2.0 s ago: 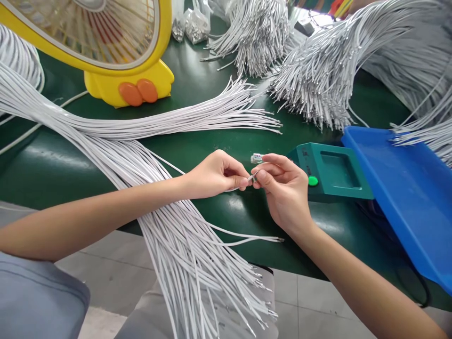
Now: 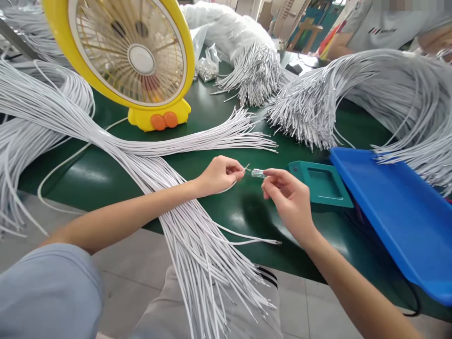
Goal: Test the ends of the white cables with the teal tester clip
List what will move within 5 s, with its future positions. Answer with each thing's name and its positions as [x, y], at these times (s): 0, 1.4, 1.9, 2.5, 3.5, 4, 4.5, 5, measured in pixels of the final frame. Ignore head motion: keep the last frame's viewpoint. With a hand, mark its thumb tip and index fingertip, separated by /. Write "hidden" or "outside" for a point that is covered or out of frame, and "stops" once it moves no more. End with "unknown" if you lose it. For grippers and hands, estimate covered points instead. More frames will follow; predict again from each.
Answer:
pale teal tester clip: [258, 173] [255, 173] [248, 172] [244, 171] [247, 171] [256, 174] [255, 175] [259, 175]
white cable: [228, 188] [238, 176] [239, 176] [238, 174] [238, 177] [237, 176] [237, 176] [222, 187]
left hand: [245, 174]/[246, 174] [248, 178]/[252, 167] [248, 178]/[252, 169] [247, 176]/[252, 167] [248, 179]/[252, 170] [246, 181]/[250, 173] [247, 180]/[250, 172] [242, 169]/[243, 161]
right hand: [266, 181]/[261, 174] [260, 161]/[256, 157] [251, 170]/[247, 162] [246, 167]/[248, 160] [255, 171]/[250, 164] [268, 179]/[269, 178] [268, 178]/[269, 179] [288, 165]/[284, 160]

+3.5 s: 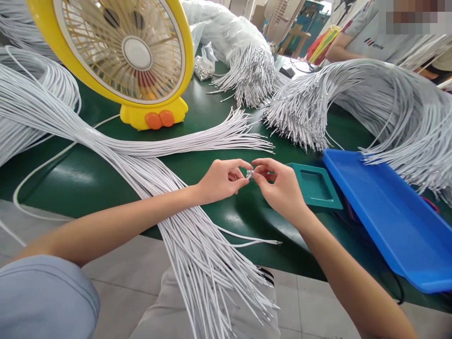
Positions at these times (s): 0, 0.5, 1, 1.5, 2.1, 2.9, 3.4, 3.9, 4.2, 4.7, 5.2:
pale teal tester clip: [251, 174] [257, 176] [257, 177] [261, 178] [261, 178] [259, 178] [258, 177] [258, 177] [262, 175] stops
white cable: [239, 179] [237, 177] [236, 177] [222, 188] [239, 179] [230, 192] [230, 191] [231, 190] [222, 193] [251, 207] [260, 242]
left hand: [249, 181]/[252, 172] [247, 182]/[250, 174] [246, 181]/[249, 174] [242, 170]/[243, 163] [253, 179]/[255, 169] [248, 183]/[251, 176] [249, 183]/[250, 178] [248, 183]/[249, 177] [246, 179]/[248, 173] [260, 216]/[258, 215] [250, 230]/[243, 231]
right hand: [256, 172]/[250, 165] [267, 180]/[267, 179] [267, 179]/[267, 180] [286, 166]/[281, 161] [248, 176]/[245, 173] [266, 182]/[267, 180] [268, 181]/[271, 185] [268, 175]/[269, 175] [285, 164]/[276, 157] [262, 193]/[250, 191] [247, 203]/[235, 207]

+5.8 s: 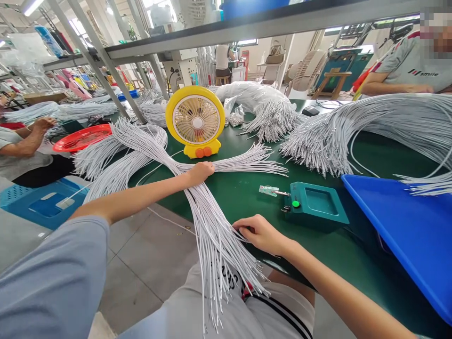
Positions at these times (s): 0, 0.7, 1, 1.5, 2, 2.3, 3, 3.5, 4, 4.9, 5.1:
white cable: hidden [226, 164] [265, 207] [244, 201] [241, 203] [243, 204] [245, 208] stops
left hand: [207, 169]/[210, 173] [228, 161]/[220, 169] [260, 204]/[252, 216] [261, 190]/[259, 194] [260, 190]/[257, 194] [261, 192]/[259, 196] [263, 197]/[258, 201] [263, 202]/[259, 202] stops
right hand: [242, 228]/[232, 233] [243, 229]/[232, 231] [243, 228]/[235, 231] [267, 195]/[265, 187] [246, 225]/[235, 227] [258, 205]/[253, 199] [259, 197]/[261, 195] [262, 195]/[261, 200] stops

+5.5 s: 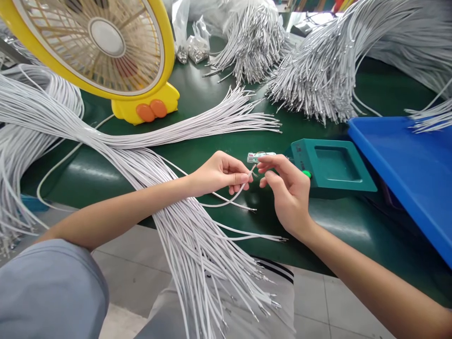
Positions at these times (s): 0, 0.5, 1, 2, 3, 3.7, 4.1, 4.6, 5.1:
left hand: [261, 183]/[252, 183] [260, 187]/[247, 182] [259, 189]/[247, 184] [260, 195]/[247, 187] [260, 193]/[251, 190] [257, 178]/[251, 183] [260, 190]/[251, 184] stops
right hand: [267, 171]/[258, 163] [257, 175]/[256, 161] [254, 177]/[253, 170] [253, 177]/[258, 164] [255, 174]/[256, 160] [268, 167]/[254, 174] [253, 174]/[252, 179] [254, 176]/[255, 161] [255, 174]/[257, 178]

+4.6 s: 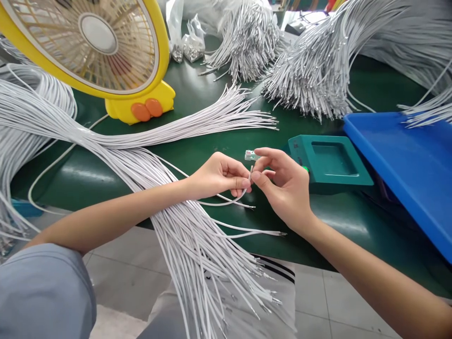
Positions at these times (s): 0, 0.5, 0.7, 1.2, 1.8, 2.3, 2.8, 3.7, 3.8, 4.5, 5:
white cable: [234, 201] [235, 199] [234, 198] [235, 196] [224, 187] [224, 191] [226, 190] [223, 193] [224, 193] [223, 200] hidden
left hand: [260, 187]/[251, 187] [260, 186]/[252, 184] [261, 181]/[252, 181] [256, 182]/[251, 186] [244, 159]/[249, 142] [243, 167]/[251, 153] [241, 170]/[246, 160] [245, 164]/[249, 153] [255, 168]/[257, 148] [294, 268]/[276, 258] [193, 135]/[195, 139]
right hand: [252, 172]/[253, 157] [253, 170]/[255, 174] [260, 166]/[258, 169] [256, 171]/[258, 183] [263, 163]/[263, 162] [269, 159]/[272, 158] [270, 160]/[273, 166] [304, 134]/[285, 130] [302, 156]/[280, 152] [254, 187]/[240, 191] [242, 226]/[223, 230]

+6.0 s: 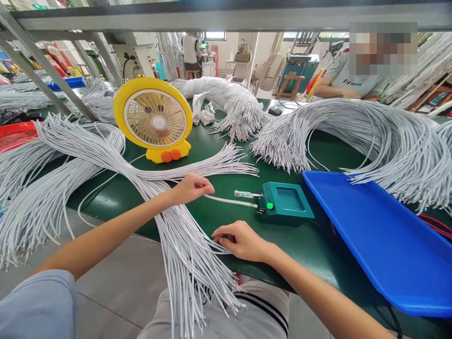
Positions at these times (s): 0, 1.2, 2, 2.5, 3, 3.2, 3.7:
white cable: [225, 200] [216, 221] stops
left hand: [216, 190]/[211, 197] [235, 214]/[229, 216] [234, 215]/[231, 216] [233, 215]/[232, 216] [234, 212]/[231, 214] [234, 216]/[232, 216] [233, 213]/[233, 212]
right hand: [224, 238]/[212, 241] [234, 205]/[233, 199] [234, 203]/[234, 209] [233, 204]/[234, 209] [236, 203]/[234, 204] [234, 204]/[235, 209] [240, 207]/[239, 210]

